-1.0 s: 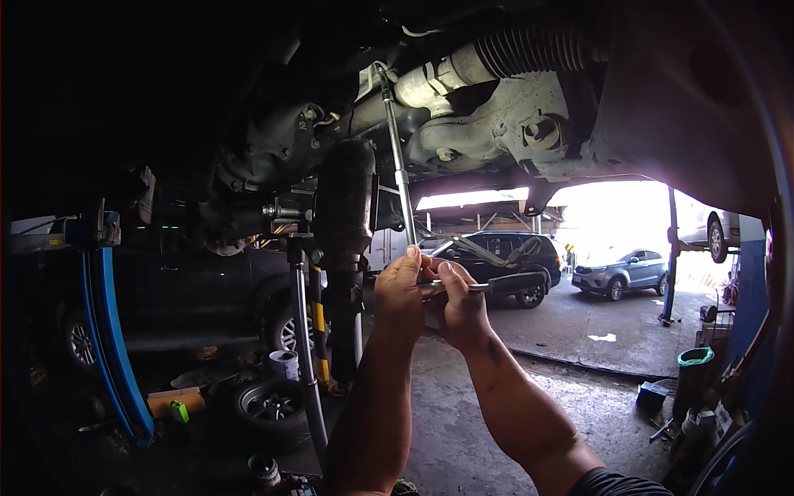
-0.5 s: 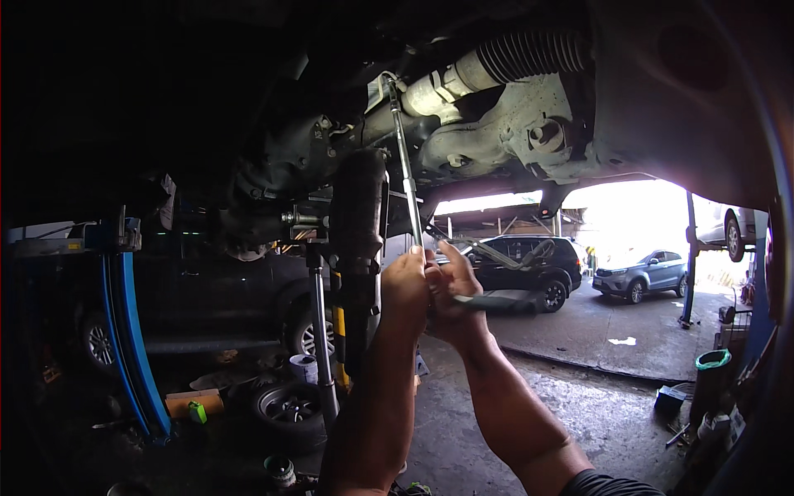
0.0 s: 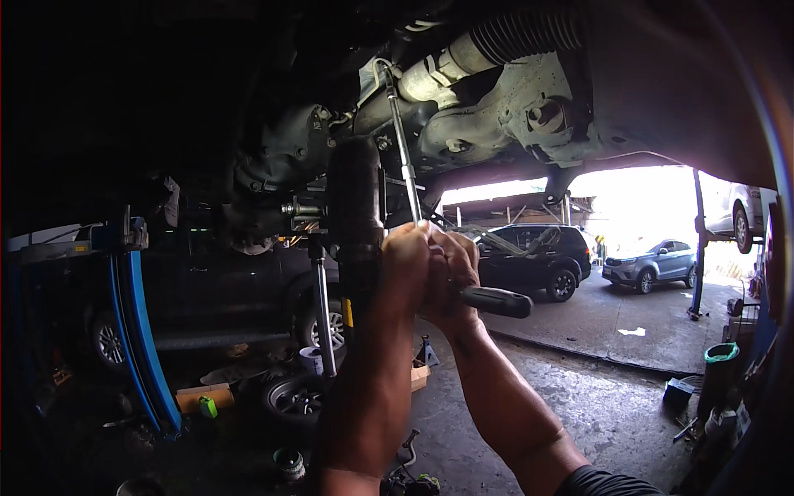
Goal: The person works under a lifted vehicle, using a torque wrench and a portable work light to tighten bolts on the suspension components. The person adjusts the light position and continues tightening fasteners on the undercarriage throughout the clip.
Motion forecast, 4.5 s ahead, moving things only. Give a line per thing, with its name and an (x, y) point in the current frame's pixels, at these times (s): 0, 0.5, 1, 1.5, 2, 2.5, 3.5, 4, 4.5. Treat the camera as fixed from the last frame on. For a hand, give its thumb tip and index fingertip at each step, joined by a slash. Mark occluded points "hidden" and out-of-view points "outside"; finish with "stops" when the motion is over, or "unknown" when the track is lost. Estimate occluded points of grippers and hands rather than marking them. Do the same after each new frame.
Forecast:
ratchet wrench with long extension bar: (417, 217) (404, 193) (422, 189) (401, 184) (421, 182) (419, 184) (421, 180) (419, 178) (413, 178)
left hand: (424, 219)/(438, 226) (408, 200)/(423, 210) (419, 196)/(435, 208) (411, 185)/(421, 200) (423, 186)/(449, 196) (417, 180)/(434, 201) (417, 173)/(435, 187) (415, 173)/(431, 190) (419, 167)/(439, 185)
right hand: (440, 251)/(444, 229) (457, 246)/(447, 226) (483, 244)/(457, 229) (464, 243)/(466, 222) (492, 243)/(467, 228) (456, 246)/(459, 230) (449, 268)/(460, 240) (426, 281)/(451, 235) (475, 256)/(472, 230)

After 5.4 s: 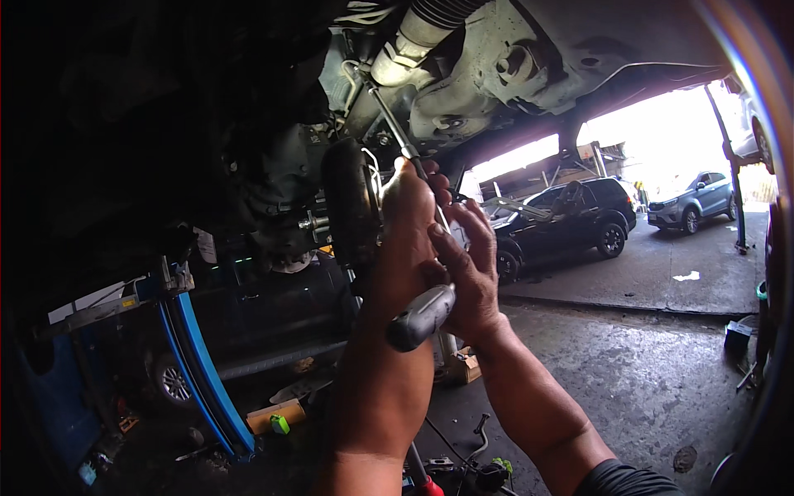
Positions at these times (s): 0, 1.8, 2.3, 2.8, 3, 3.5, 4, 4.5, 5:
ratchet wrench with long extension bar: (416, 164) (413, 166) (406, 163) (408, 164) (407, 162) (402, 165) (406, 170) (403, 183) (440, 236)
left hand: (402, 157)/(431, 169) (399, 160)/(433, 171) (398, 160)/(428, 173) (397, 161)/(423, 164) (407, 161)/(425, 168) (395, 160)/(413, 170) (399, 167)/(425, 168) (400, 184)/(421, 188) (446, 266)/(464, 268)
right hand: (439, 248)/(453, 209) (486, 226)/(474, 210) (436, 248)/(442, 221) (492, 226)/(472, 214) (455, 240)/(464, 210) (448, 240)/(456, 218) (474, 239)/(457, 221) (458, 265)/(447, 243) (486, 374)/(476, 344)

